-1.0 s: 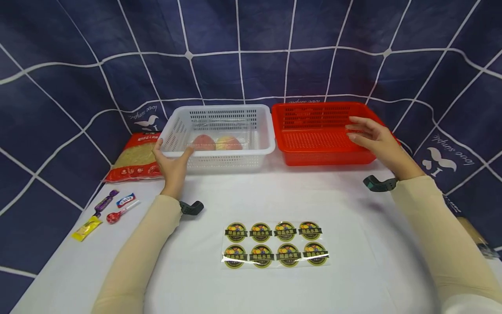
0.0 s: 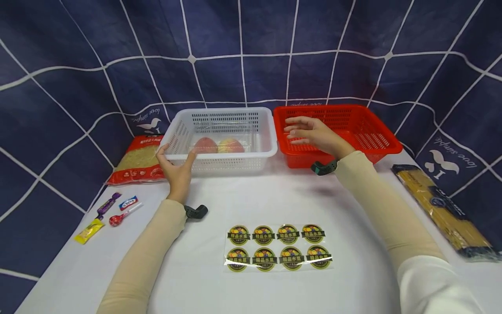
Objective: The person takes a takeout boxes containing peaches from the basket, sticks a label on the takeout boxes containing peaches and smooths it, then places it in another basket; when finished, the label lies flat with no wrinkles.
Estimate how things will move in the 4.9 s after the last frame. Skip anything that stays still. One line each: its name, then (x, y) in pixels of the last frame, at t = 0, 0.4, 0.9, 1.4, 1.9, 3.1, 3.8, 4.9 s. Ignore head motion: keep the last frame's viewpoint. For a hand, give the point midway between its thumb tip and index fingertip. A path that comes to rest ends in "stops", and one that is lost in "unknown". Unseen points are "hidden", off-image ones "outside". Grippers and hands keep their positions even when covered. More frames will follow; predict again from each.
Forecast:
clear plastic takeout box with two peaches: (224, 140) (224, 140) (224, 140) (224, 140) (224, 140) (224, 137) (236, 130) (268, 122)
right hand: (286, 126) (270, 123) (255, 121) (244, 121) (246, 132) (246, 118) (257, 104) (303, 104)

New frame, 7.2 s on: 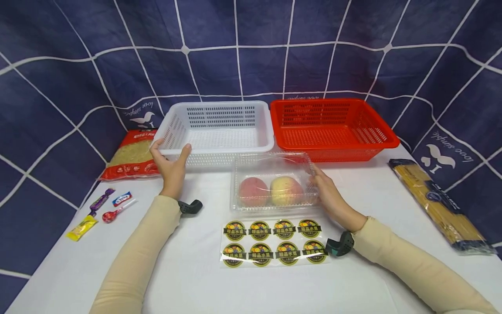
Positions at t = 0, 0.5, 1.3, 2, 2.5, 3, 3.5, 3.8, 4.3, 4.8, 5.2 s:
round black and gold label: (235, 230) (235, 230) (235, 230) (235, 230) (235, 230) (238, 237) (244, 244) (244, 247) (261, 208) (272, 171) (275, 166)
left hand: (168, 140) (166, 139) (205, 171) (221, 221) (227, 232) (227, 234) (228, 233) (228, 230) (226, 193) (229, 168) (234, 172)
right hand: (310, 170) (308, 169) (306, 165) (256, 231) (241, 235) (240, 235) (244, 245) (245, 247) (261, 209) (268, 167) (271, 160)

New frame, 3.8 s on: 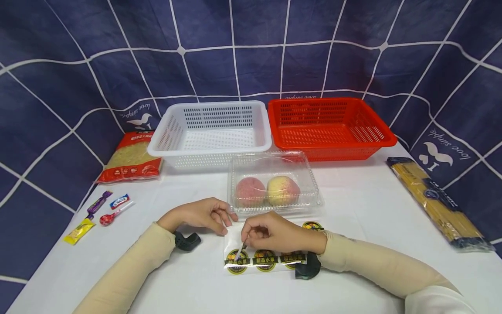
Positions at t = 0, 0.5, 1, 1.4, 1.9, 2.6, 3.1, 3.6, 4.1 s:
round black and gold label: (242, 249) (259, 209) (269, 171) (272, 166) (272, 169) (270, 170) stops
left hand: (226, 231) (224, 194) (226, 168) (232, 173) (232, 174) stops
right hand: (243, 248) (259, 210) (265, 167) (268, 160) (267, 164) (271, 171) (295, 154) (370, 113) (397, 126)

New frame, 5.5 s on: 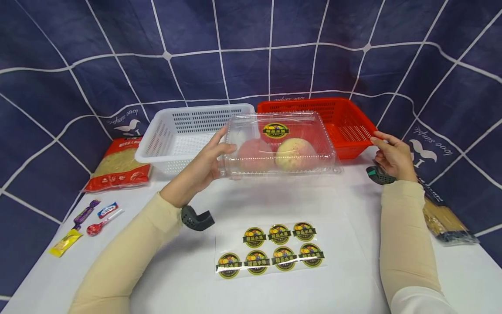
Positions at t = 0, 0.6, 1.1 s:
clear plastic takeout box with two peaches: (278, 146) (311, 114) (317, 122)
round black and gold label: (275, 131) (308, 98) (316, 109)
left hand: (227, 135) (268, 103) (283, 112)

